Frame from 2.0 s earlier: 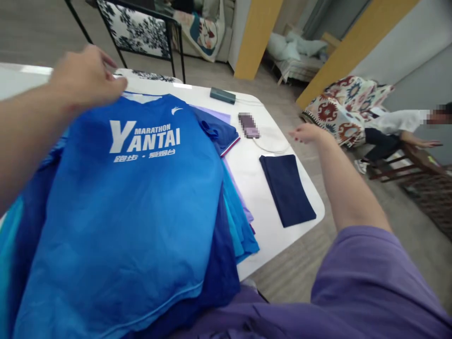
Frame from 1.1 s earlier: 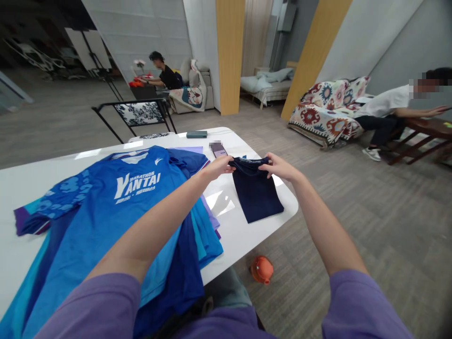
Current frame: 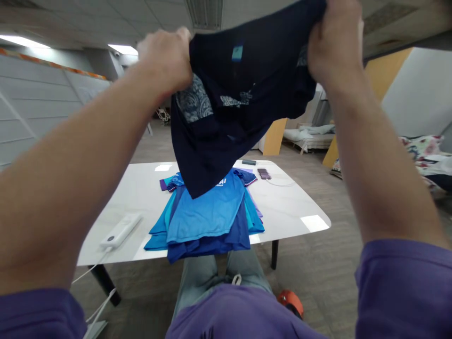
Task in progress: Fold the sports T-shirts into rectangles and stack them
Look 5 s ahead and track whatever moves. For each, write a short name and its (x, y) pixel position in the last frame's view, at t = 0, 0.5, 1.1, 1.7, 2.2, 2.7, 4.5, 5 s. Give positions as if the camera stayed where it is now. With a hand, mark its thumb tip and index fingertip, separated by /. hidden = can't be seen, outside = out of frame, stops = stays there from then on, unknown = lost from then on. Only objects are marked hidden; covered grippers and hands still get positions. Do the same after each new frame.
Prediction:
navy T-shirt with patterned shoulders: (237, 94) (215, 179) (210, 197) (204, 193) (178, 186) (162, 180) hidden hidden
blue Yantai Marathon T-shirt: (205, 212) (205, 212) (205, 212) (188, 200) (168, 187) (153, 192) hidden hidden
pile of blue, teal and purple shirts: (212, 235) (212, 235) (212, 235) (200, 199) (177, 186) (165, 193) hidden (192, 165)

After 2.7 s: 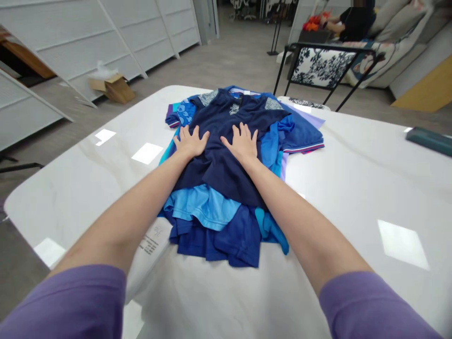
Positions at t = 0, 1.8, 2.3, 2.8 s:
pile of blue, teal and purple shirts: (226, 221) hidden (298, 131) (298, 131)
right hand: (222, 139)/(235, 128) outside outside outside

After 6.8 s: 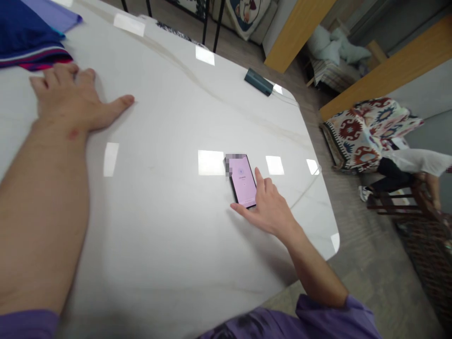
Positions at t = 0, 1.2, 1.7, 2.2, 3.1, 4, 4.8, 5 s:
navy T-shirt with patterned shoulders: hidden hidden hidden hidden hidden (202, 336) (188, 236) (181, 237)
smartphone with pink screen: (242, 180) (276, 128) stops
left hand: (129, 115)/(109, 99) (130, 96)/(89, 72) outside outside (13, 261)/(36, 258) (136, 320)/(136, 278) (137, 120)/(132, 102) (128, 116)/(123, 99)
right hand: (234, 203)/(256, 168) (274, 138)/(297, 130) (172, 159)/(180, 146) outside (56, 31)/(46, 29) (240, 286)/(245, 244) (246, 131)/(247, 129) (243, 126)/(245, 123)

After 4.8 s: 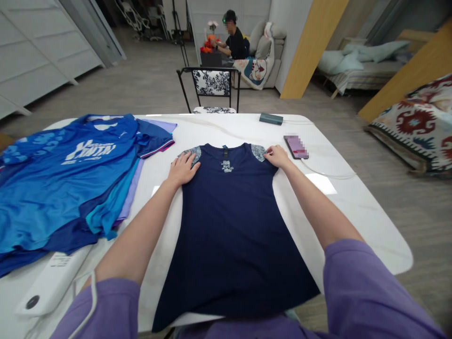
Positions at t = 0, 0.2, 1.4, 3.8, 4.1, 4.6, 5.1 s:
navy T-shirt with patterned shoulders: (232, 231) (227, 229) (224, 242) (237, 238) (246, 224) (253, 216) (255, 215)
left hand: (199, 163)/(196, 155) (196, 162)/(193, 154) (197, 263)/(197, 234) (247, 305)/(248, 295) (247, 279)/(248, 249) (277, 283)/(276, 263) (318, 293)/(302, 277)
right hand: (265, 155)/(267, 153) (262, 151)/(264, 149) (265, 272)/(262, 233) unknown

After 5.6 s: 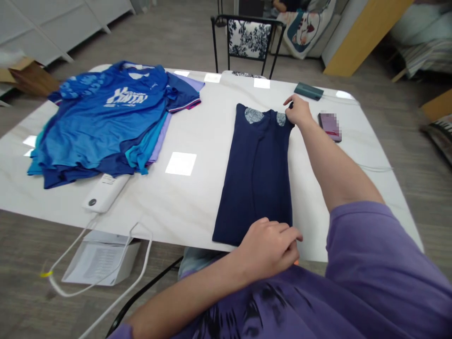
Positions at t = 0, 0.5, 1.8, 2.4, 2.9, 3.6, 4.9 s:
navy T-shirt with patterned shoulders: (258, 179) (245, 178) (244, 198) (249, 200) (245, 182) (257, 172) hidden
left hand: (293, 244)/(298, 242) (238, 230)/(239, 224) (216, 264)/(232, 261) (237, 180)/(233, 181) (248, 166)/(249, 150) (264, 220)/(268, 218) (142, 161)/(144, 157)
right hand: (284, 102)/(284, 106) (239, 103)/(243, 104) (267, 265)/(254, 257) (278, 185)/(276, 183) (248, 161)/(251, 146) (272, 163)/(274, 159) (258, 159)/(258, 157)

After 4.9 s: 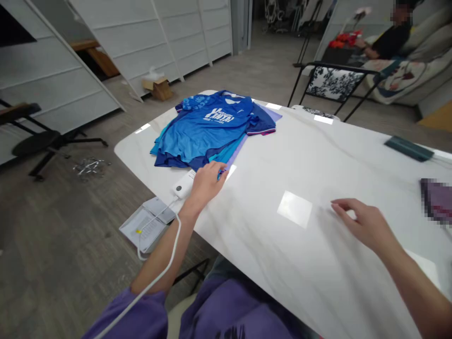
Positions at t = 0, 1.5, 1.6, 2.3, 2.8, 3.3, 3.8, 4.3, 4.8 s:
blue Yantai Marathon T-shirt: (208, 124) (248, 172) (264, 185) (301, 222) (283, 213) (279, 218) (300, 191) (304, 197) (304, 214)
left hand: (227, 172)/(227, 168) (265, 230)/(271, 231) (286, 255)/(293, 257) (295, 174)/(289, 162) (288, 155)/(283, 144) (284, 143)/(279, 137) (290, 198)/(290, 179) (240, 244)/(245, 235) (234, 255)/(238, 252)

